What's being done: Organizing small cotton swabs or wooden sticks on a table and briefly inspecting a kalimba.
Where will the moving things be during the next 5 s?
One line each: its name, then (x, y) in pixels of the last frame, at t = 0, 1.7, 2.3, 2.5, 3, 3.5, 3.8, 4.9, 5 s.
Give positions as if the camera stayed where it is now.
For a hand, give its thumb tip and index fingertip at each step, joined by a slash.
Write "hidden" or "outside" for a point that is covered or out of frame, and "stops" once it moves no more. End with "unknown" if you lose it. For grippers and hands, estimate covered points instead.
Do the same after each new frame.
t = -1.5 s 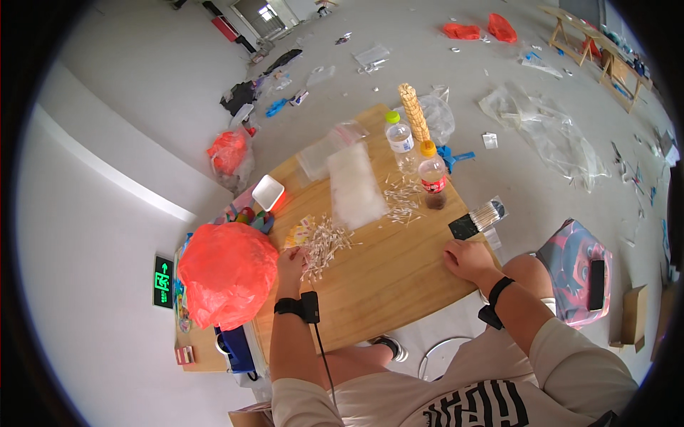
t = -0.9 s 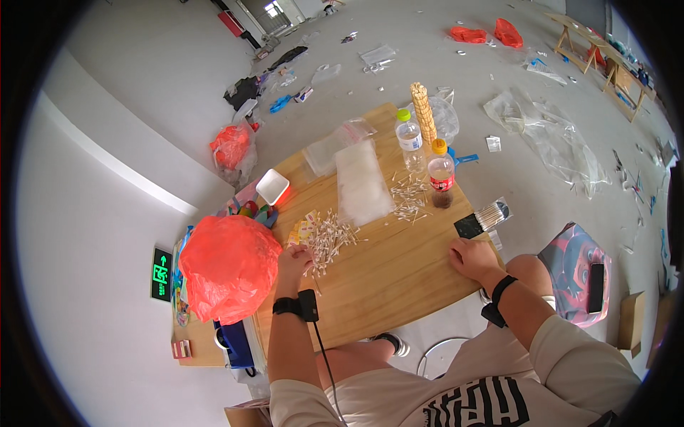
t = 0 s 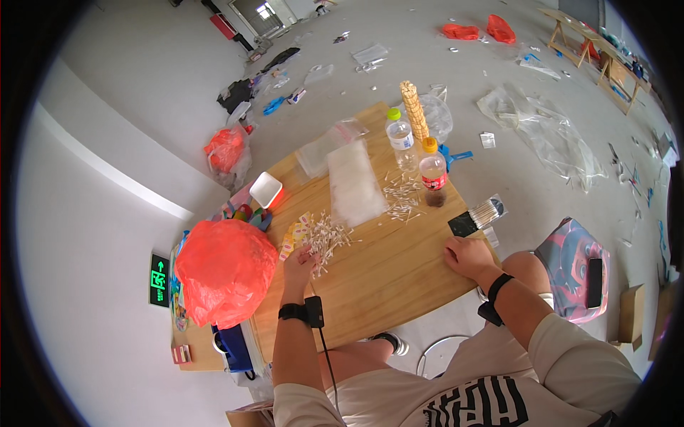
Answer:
small bunch of cotton swabs: hidden hidden hidden hidden hidden (301, 261) (308, 257) (388, 277) (389, 277)
left hand: (316, 254)/(311, 246) (319, 266)/(320, 272) (327, 250)/(323, 247) (330, 248)/(326, 248) (296, 248)/(297, 246) (306, 261)/(302, 260) (311, 253)/(308, 253) (376, 292)/(372, 289) (376, 289)/(372, 289)

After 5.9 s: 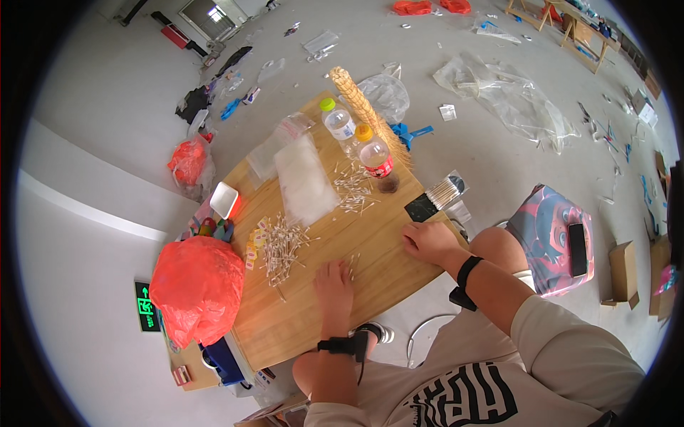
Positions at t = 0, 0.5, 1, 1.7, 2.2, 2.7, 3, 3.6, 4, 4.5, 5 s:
left hand: (348, 271)/(343, 266) (357, 279)/(346, 265) (348, 276)/(342, 264) (363, 281)/(342, 260) (310, 294)/(311, 272) unknown
right hand: (408, 240)/(412, 237) (408, 240)/(411, 237) (408, 239)/(411, 236) (409, 239)/(412, 236) (409, 239)/(413, 235) (410, 237)/(414, 234) (392, 245)/(385, 238) (372, 247)/(359, 240) (361, 269)/(353, 247) (370, 275)/(360, 253) (389, 271)/(377, 248)

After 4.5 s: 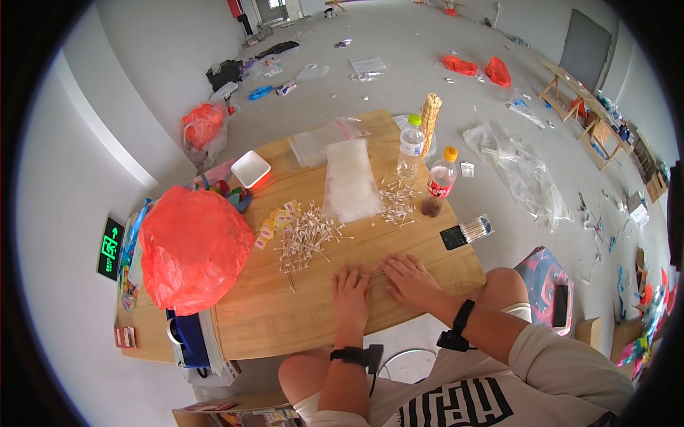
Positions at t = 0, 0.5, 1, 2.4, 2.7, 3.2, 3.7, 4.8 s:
cotton swab: (291, 283) (291, 283) (291, 283) (310, 284) (328, 258) (343, 259) (358, 260) (375, 266)
left hand: (368, 284)/(367, 271) (369, 284)/(366, 270) (296, 279)/(283, 280) (309, 290)/(305, 289) (330, 266)/(328, 265) (327, 259)/(315, 259) (357, 265)/(351, 264) (368, 269)/(370, 266)
right hand: (388, 287)/(384, 264) (407, 287)/(401, 263) (414, 285)/(409, 264) (420, 286)/(410, 265) unknown

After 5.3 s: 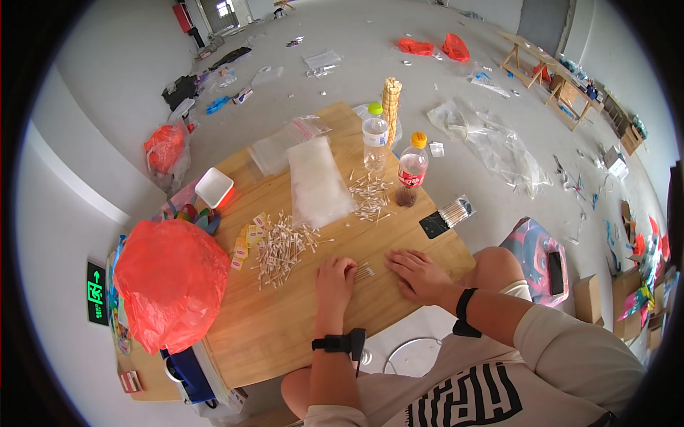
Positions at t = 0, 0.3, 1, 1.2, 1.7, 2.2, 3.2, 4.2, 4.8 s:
few cotton swabs: hidden hidden hidden hidden (270, 265) (261, 268) (252, 266) (347, 256) (355, 260)
left hand: (354, 269)/(354, 267) (350, 269)/(351, 266) (263, 284)/(258, 282) (258, 281)/(255, 278) (273, 268)/(268, 264) (265, 272)/(264, 272) (253, 273)/(253, 271) (343, 256)/(336, 256) (358, 267)/(350, 269)

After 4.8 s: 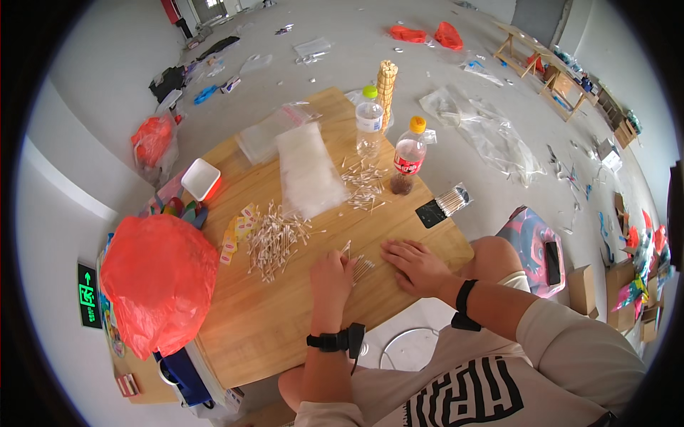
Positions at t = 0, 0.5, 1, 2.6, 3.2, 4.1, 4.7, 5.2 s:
few cotton swabs: (348, 252) (345, 248) (348, 248) (351, 261) (334, 253) (341, 256) (349, 256) (350, 256)
left hand: (352, 258)/(343, 261) (350, 257)/(342, 260) (349, 256)/(342, 257) (347, 252)/(347, 247) (331, 261)/(326, 256) (338, 263)/(334, 259) (344, 259)/(344, 258) (346, 256)/(342, 257)

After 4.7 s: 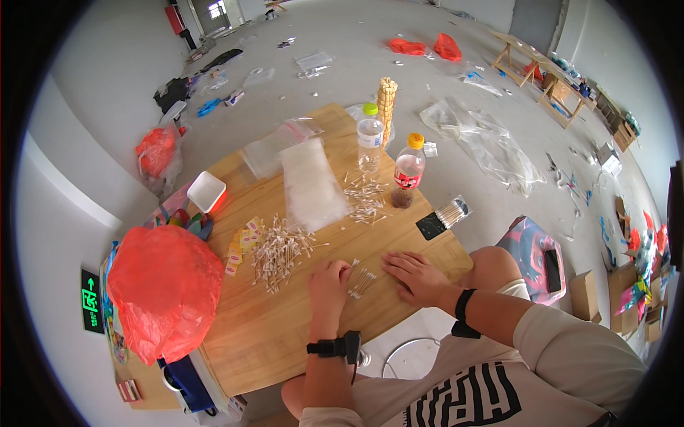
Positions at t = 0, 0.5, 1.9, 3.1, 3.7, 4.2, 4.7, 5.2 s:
left hand: (348, 271)/(347, 270) (349, 268)/(346, 268) (353, 276)/(353, 274) (358, 278)/(353, 274) (334, 270)/(326, 268) (285, 273)/(279, 277) (294, 275)/(291, 276) (350, 279)/(344, 271)

